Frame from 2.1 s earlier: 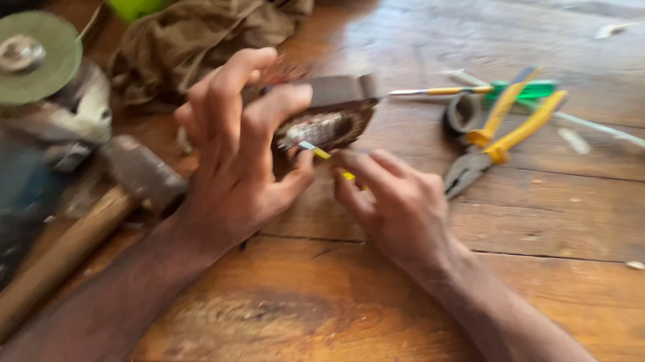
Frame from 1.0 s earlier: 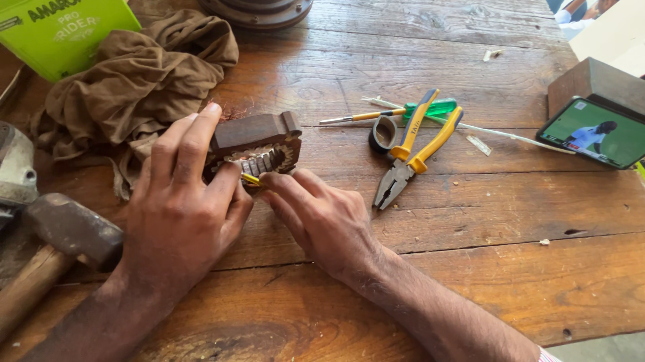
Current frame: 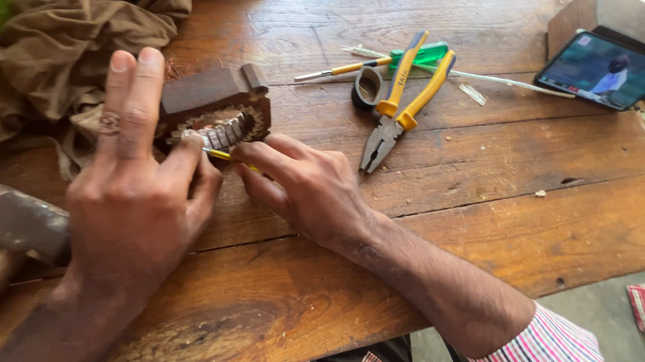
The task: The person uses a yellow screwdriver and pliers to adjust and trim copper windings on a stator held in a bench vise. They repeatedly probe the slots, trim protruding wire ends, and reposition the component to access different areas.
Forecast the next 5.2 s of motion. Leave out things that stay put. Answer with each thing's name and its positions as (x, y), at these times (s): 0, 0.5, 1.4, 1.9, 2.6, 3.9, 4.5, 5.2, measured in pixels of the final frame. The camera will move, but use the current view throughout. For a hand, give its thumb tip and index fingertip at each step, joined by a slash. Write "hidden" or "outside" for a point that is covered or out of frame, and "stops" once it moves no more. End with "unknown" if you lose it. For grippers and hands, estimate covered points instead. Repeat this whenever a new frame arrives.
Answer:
brown metal motor stator: (210, 119) (193, 109) (192, 109) (199, 110) (199, 112) (192, 110) (190, 112) (186, 115)
small yellow screwdriver: (234, 159) (237, 151) (232, 158) (240, 154) (242, 151) (244, 140) (251, 140) (258, 143)
left hand: (208, 160)/(189, 145) (188, 147)/(165, 138) (200, 147)/(166, 125) (194, 149)/(173, 127) (207, 145)/(184, 136) (189, 124)/(129, 73) (192, 136)/(166, 75) (207, 158)/(163, 98)
right hand: (242, 174)/(237, 148) (232, 160)/(233, 139) (231, 171)/(230, 150) (239, 163)/(240, 144) (238, 164)/(244, 145) (240, 153)/(250, 135) (249, 152)/(257, 134) (254, 152)/(263, 138)

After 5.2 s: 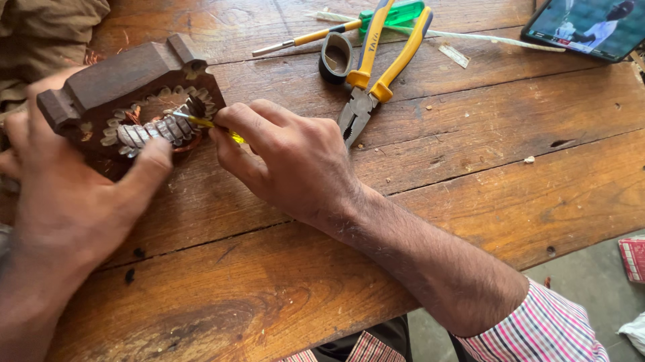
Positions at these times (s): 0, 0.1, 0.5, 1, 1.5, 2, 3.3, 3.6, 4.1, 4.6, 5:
brown metal motor stator: (136, 104) (137, 104) (141, 106) (182, 100) (191, 98) (187, 98) (157, 98) (159, 99) (156, 98) (158, 93) (173, 88)
small yellow screwdriver: (219, 128) (222, 129) (219, 131) (237, 140) (234, 142) (247, 115) (217, 142) (219, 141) (219, 143) (212, 141) (224, 119)
left hand: (168, 150)/(105, 86) (171, 163)/(128, 114) (173, 158)/(114, 98) (202, 154)/(101, 45) (206, 154)/(110, 47) (199, 151)/(119, 58) (164, 134)/(103, 62) (178, 136)/(107, 71) (164, 113)/(117, 87) (163, 103)/(113, 87) (147, 115)/(105, 72)
right hand: (216, 139)/(224, 122) (220, 139)/(225, 123) (221, 141)/(226, 123) (235, 147)/(229, 127) (232, 154)/(228, 131) (236, 123)/(241, 105) (218, 155)/(217, 132) (219, 154)/(217, 130) (218, 157)/(216, 134) (219, 153)/(215, 133) (225, 132)/(225, 106)

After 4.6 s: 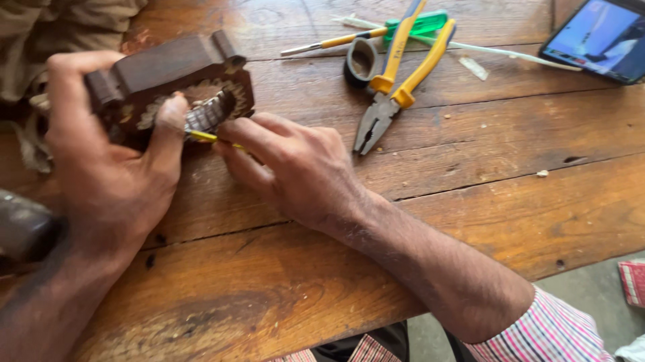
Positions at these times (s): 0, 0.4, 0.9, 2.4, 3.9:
brown metal motor stator: (173, 90) (190, 87) (189, 84) (197, 87) (190, 83)
small yellow screwdriver: (222, 141) (235, 120) (247, 114) (269, 116) (255, 121)
left hand: (177, 100)/(130, 81) (162, 112)/(125, 66) (168, 114)/(152, 68) (197, 120)/(157, 63) (183, 107)/(159, 75)
right hand: (228, 153)/(226, 133) (235, 133)/(237, 108) (237, 124)/(242, 111) (253, 117)/(260, 105) (242, 124)/(250, 112)

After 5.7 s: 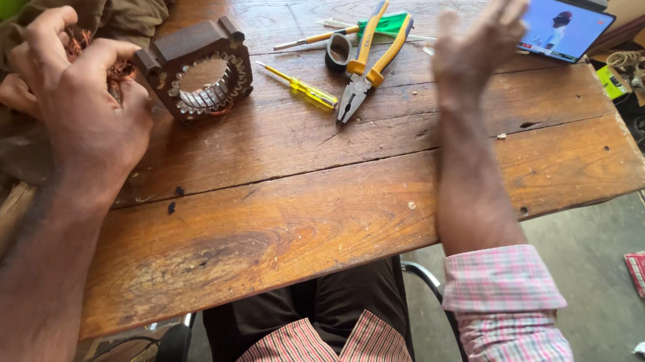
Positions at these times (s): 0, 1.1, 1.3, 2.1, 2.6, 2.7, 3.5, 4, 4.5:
tangled bundle of copper wire: (101, 65) (47, 36) (39, 31) (62, 66) (239, 146) (247, 143) (247, 120) (248, 135) (250, 137)
right hand: outside (378, 19)/outside (399, 15)/outside unknown

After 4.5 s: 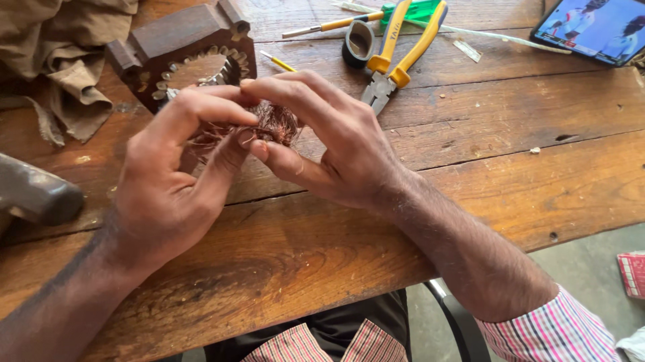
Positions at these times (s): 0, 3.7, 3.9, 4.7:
brown metal motor stator: (186, 58) (186, 58) (196, 55) (201, 84)
left hand: (251, 139)/(249, 119) (172, 65)/(137, 18) (178, 62)/(173, 62) (168, 80)/(202, 90)
right hand: (258, 151)/(257, 87) (483, 134)/(504, 118) (321, 121)/(318, 97) (272, 151)/(258, 129)

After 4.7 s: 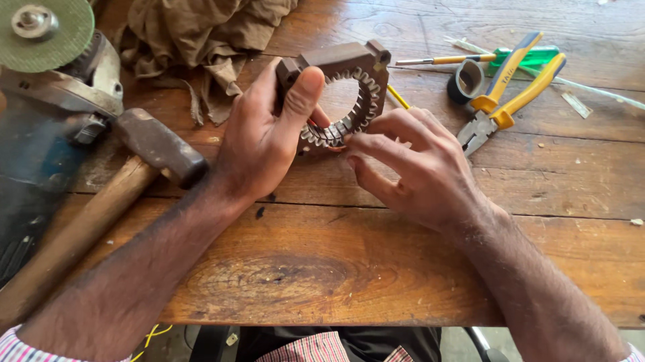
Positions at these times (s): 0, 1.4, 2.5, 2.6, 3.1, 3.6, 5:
brown metal motor stator: (333, 96) (292, 78) (336, 75) (336, 76) (330, 82) (331, 78) (346, 77)
small yellow screwdriver: (400, 101) (371, 72) (381, 107) (382, 106) (375, 127) (370, 132) (389, 139)
left hand: (303, 87)/(313, 98) (262, 73)/(250, 68) (350, 122)/(345, 43) (347, 124)/(344, 45) (334, 131)/(340, 53) (331, 135)/(362, 75) (340, 133)/(369, 50)
right hand: (357, 163)/(352, 140) (385, 104)/(388, 60) (391, 126)/(389, 94) (394, 127)/(392, 93) (384, 141)/(385, 115) (381, 146)/(381, 122) (390, 149)/(388, 129)

